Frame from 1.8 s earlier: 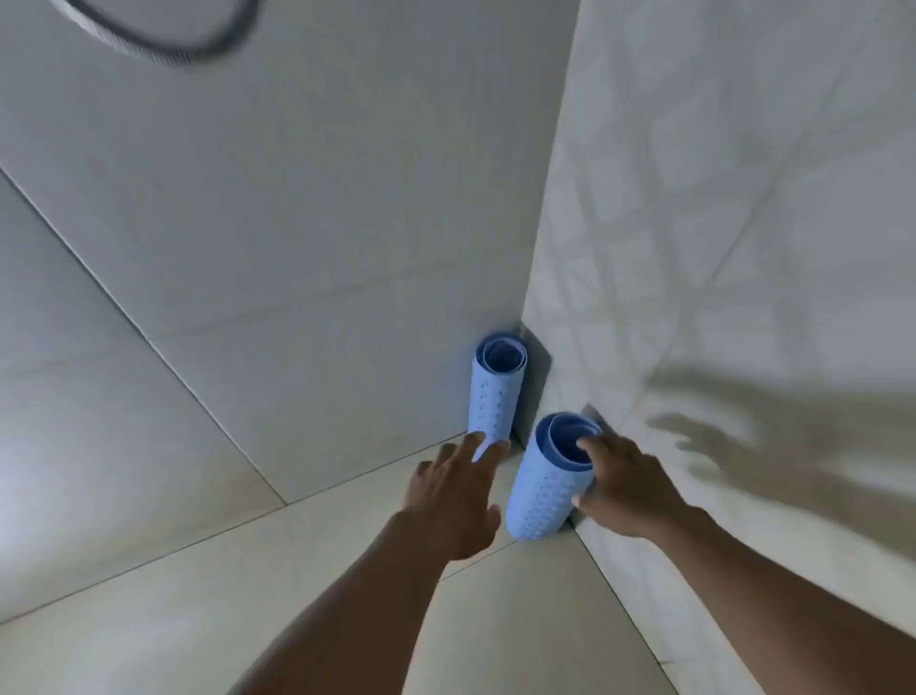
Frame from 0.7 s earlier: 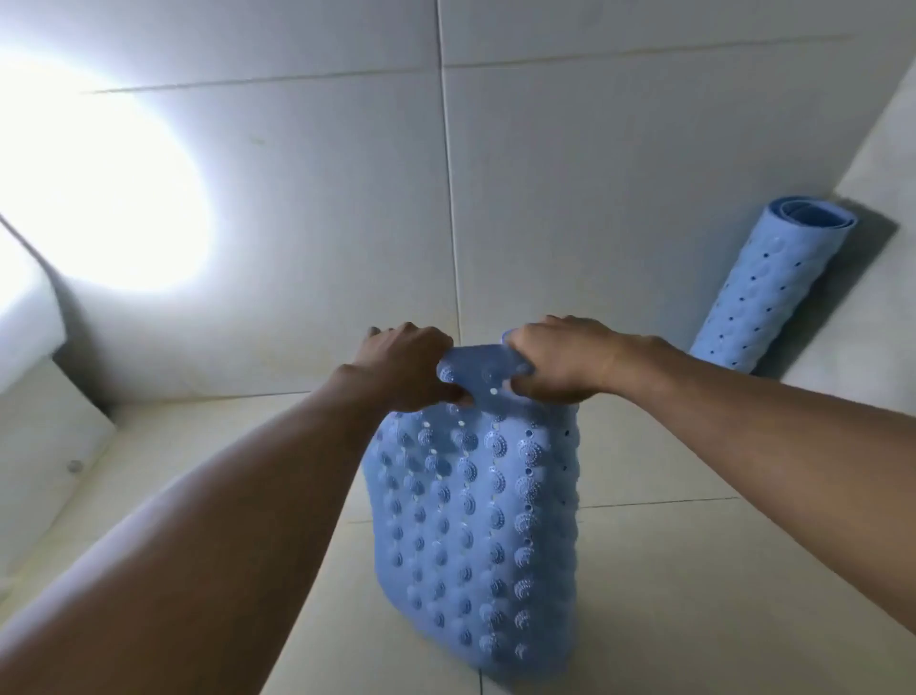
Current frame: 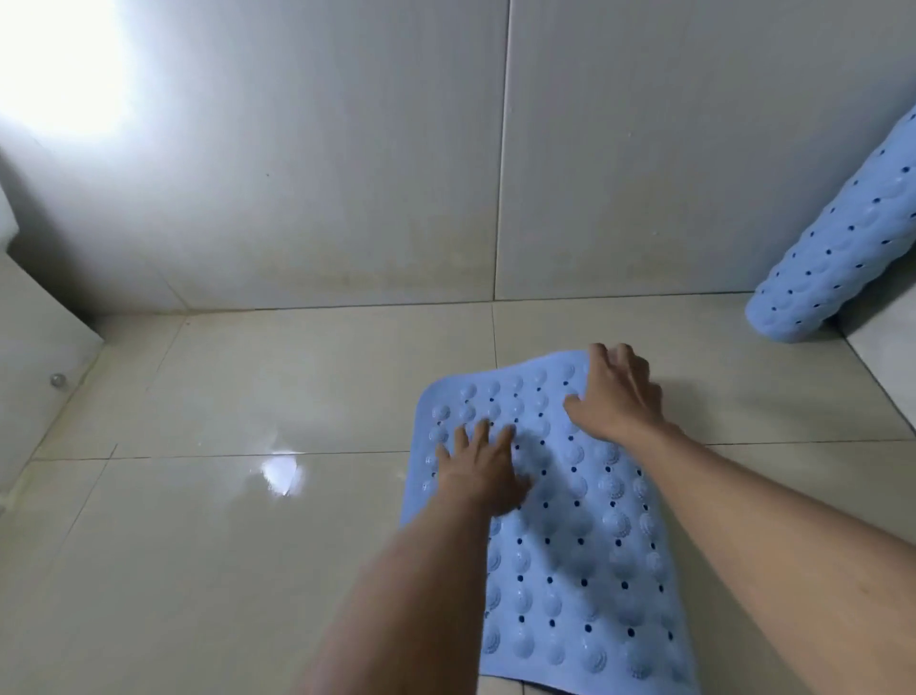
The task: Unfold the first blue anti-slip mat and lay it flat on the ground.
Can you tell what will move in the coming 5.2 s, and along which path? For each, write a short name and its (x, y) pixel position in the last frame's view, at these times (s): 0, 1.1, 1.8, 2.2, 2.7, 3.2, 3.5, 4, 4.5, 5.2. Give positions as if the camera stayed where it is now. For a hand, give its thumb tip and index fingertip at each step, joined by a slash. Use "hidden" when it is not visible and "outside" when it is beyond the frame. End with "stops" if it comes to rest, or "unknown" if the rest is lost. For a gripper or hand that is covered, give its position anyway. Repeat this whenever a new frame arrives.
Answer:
blue anti-slip mat: (544, 523) (566, 514) (587, 516) (596, 516) (587, 515) (605, 516) (617, 514) (567, 504) stops
left hand: (534, 472)/(509, 422) (526, 505)/(490, 460) (527, 505)/(491, 460) (527, 504)/(491, 459) (625, 566)/(592, 503) (623, 568)/(589, 502) (610, 566)/(578, 504) (533, 554)/(509, 493) (523, 546)/(502, 486) (533, 555)/(501, 496)
right hand: (568, 399)/(594, 362) (619, 448)/(682, 428) (659, 454)/(751, 449) (714, 471)/(784, 465) (748, 470)/(794, 492) (764, 474)/(847, 445) (692, 521)/(722, 486) (606, 533)/(628, 476) (602, 546)/(631, 489) (613, 559)/(634, 490)

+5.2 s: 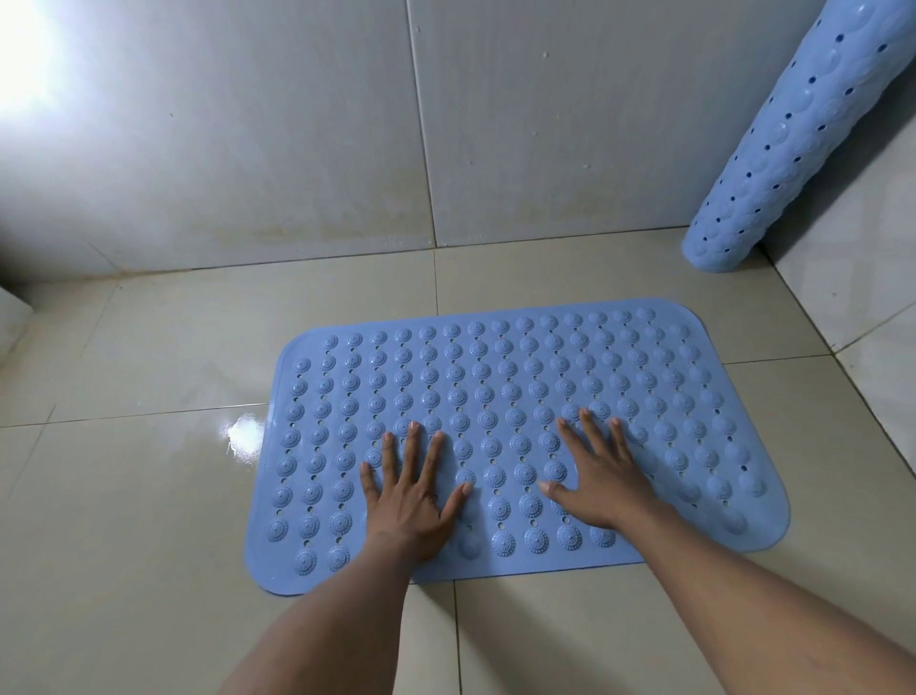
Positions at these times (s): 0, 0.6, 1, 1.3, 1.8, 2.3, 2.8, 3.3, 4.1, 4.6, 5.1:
left hand: (465, 481)/(437, 430) (468, 477)/(438, 429) (533, 391)/(507, 345) (562, 376)/(539, 337) (554, 379)/(522, 342) (549, 382)/(526, 344) (446, 439)/(429, 393) (368, 422)/(346, 384) (371, 420)/(347, 383) (498, 479)/(452, 436) (611, 488)/(594, 435)
right hand: (541, 479)/(565, 417) (541, 478)/(568, 421) (596, 392)/(617, 359) (602, 367)/(626, 336) (604, 367)/(637, 337) (605, 366)/(633, 336) (512, 413)/(526, 376) (409, 414)/(411, 374) (406, 414)/(408, 375) (558, 485)/(560, 439) (634, 465)/(640, 435)

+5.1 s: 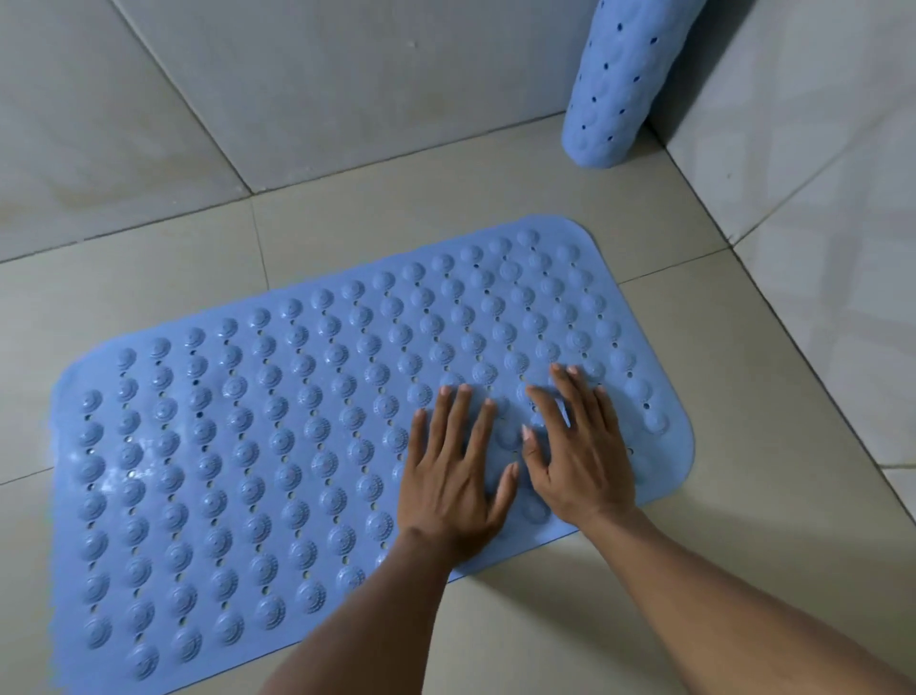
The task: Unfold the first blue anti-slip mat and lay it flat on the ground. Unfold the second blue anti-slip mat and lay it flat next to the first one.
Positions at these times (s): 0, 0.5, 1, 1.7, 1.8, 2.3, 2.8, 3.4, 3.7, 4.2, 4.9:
blue anti-slip mat: (627, 72) (627, 72) (627, 72) (627, 72) (627, 72) (627, 72) (627, 72) (627, 72) (627, 72) outside outside
left hand: (508, 465)/(483, 404) (510, 464)/(491, 405) (492, 483)/(473, 424) (174, 582)/(153, 517) (183, 571)/(160, 514) (198, 578)/(173, 516) (186, 578)/(184, 515) (336, 514)/(319, 509) (437, 268)/(407, 198) outside outside
right hand: (531, 429)/(535, 391) (537, 421)/(531, 387) (523, 437)/(532, 397) (254, 547)/(256, 488) (237, 548)/(232, 491) (240, 538)/(224, 489) (237, 536)/(224, 497) (430, 504)/(431, 480) (500, 273)/(496, 230) outside outside

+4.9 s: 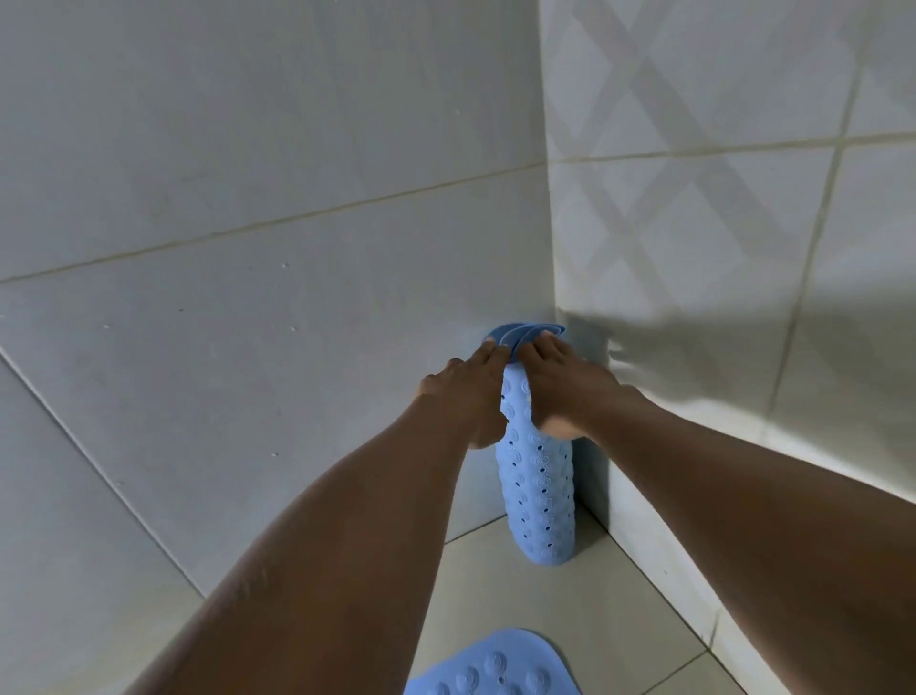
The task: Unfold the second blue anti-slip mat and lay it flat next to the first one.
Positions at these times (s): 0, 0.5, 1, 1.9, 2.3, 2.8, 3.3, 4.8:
blue anti-slip mat: (535, 447) (525, 488) outside outside outside outside outside outside
left hand: (498, 415)/(503, 346) (512, 454)/(489, 450) (116, 657)/(49, 664) outside unknown
right hand: (534, 407)/(522, 352) (544, 444)/(540, 424) (140, 613)/(154, 582) outside unknown

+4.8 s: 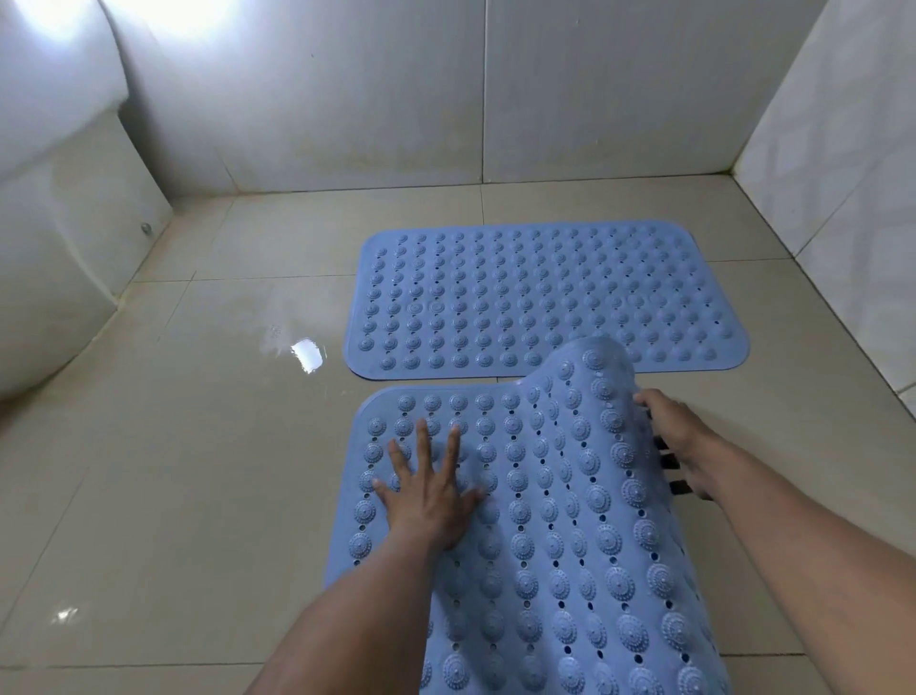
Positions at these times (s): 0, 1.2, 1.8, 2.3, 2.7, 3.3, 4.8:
blue anti-slip mat: (537, 530) (569, 523) (578, 516) (580, 517) (581, 518) (587, 520) (584, 509)
left hand: (487, 483)/(458, 425) (556, 501)/(510, 438) (571, 512)/(528, 440) (572, 511)/(527, 441) (573, 509)/(525, 439) (560, 510)/(516, 441) (647, 453)/(623, 421)
right hand: (626, 395)/(627, 420) (687, 441)/(709, 443) (721, 447)/(781, 444) (686, 457)/(727, 439) (653, 475)/(704, 435) (651, 476)/(700, 440) (688, 433)/(694, 418)

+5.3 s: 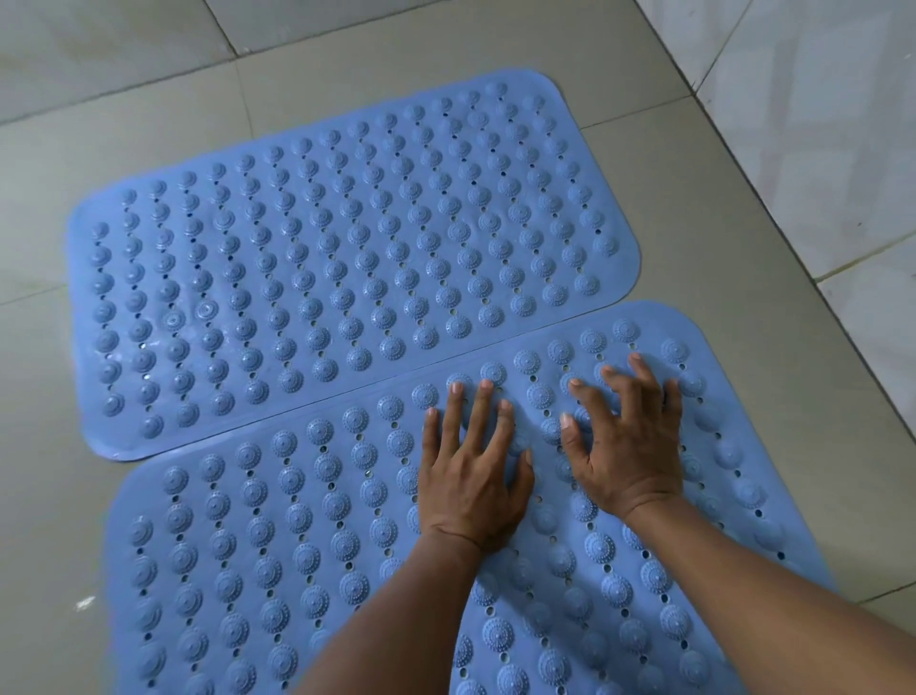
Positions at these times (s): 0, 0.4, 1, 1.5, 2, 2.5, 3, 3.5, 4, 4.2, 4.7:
left hand: (523, 455)/(500, 405) (462, 510)/(443, 445) (241, 586)/(210, 522) (231, 580)/(210, 517) (233, 579)/(209, 517) (452, 622)/(443, 547) (596, 601)/(591, 527) (592, 591)/(588, 539) (594, 605)/(588, 539) (534, 639)/(530, 568) outside/(208, 638)
right hand: (571, 413)/(582, 385) (505, 454)/(528, 410) (293, 545)/(283, 490) (274, 555)/(283, 490) (273, 558)/(280, 490) (566, 555)/(596, 497) (663, 544)/(690, 517) (644, 538)/(670, 523) (646, 543)/(675, 519) (618, 565)/(642, 527) (301, 676)/(318, 597)

